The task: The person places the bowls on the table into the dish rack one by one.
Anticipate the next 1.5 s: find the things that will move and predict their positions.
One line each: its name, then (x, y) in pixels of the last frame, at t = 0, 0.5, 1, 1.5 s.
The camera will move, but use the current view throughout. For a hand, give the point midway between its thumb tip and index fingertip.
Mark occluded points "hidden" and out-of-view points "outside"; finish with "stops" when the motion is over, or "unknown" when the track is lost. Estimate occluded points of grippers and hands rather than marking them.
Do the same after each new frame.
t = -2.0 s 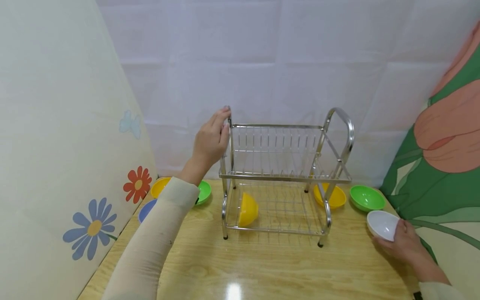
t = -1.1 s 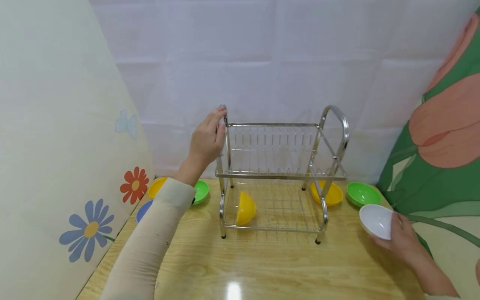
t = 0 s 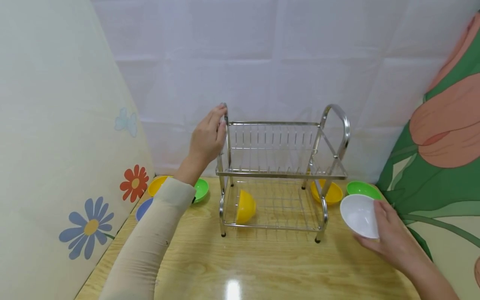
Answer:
white bowl: (361, 216) (350, 219) (334, 222) (321, 227)
right hand: (371, 220) (360, 223) (342, 226) (328, 231)

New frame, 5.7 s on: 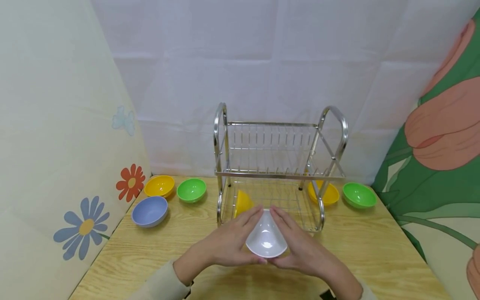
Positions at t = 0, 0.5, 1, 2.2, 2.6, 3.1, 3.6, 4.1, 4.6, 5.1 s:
white bowl: (266, 234) (264, 225) (267, 224) (274, 225) (275, 225) (279, 221) (280, 217) (277, 212) (273, 209) (268, 208)
left hand: (266, 236) (262, 230) (266, 229) (273, 229) (273, 227) (260, 214) (230, 194) (212, 176) (206, 152) (222, 123)
right hand: (272, 237) (282, 219) (283, 214) (285, 208) (285, 207) (287, 205) (287, 200) (282, 196) (277, 192) (271, 191)

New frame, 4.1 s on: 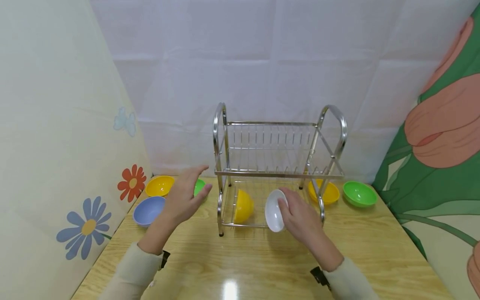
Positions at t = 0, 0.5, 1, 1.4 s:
white bowl: (277, 211) (273, 208) (268, 207) (266, 208)
left hand: (212, 176) (206, 152) (221, 122) (229, 115)
right hand: (281, 195) (277, 191) (271, 190) (268, 190)

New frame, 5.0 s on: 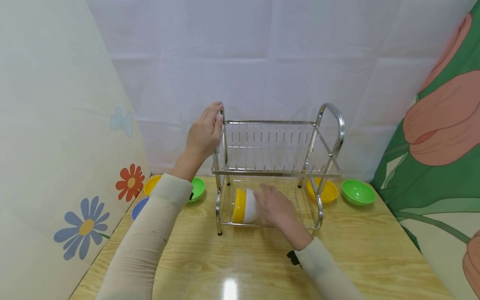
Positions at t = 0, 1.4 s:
right hand: (260, 188) (326, 191)

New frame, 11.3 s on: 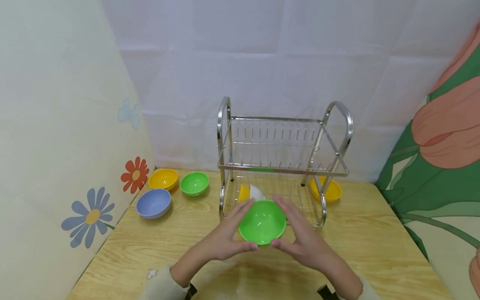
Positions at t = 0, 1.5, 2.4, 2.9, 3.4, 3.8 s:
green bowl: (263, 223) (268, 221) (272, 218) (279, 216) (282, 213) (281, 209)
left hand: (260, 223) (267, 227) (268, 231) (242, 206) (219, 173) (213, 150)
right hand: (273, 221) (269, 209) (273, 214) (282, 205) (284, 198) (282, 194)

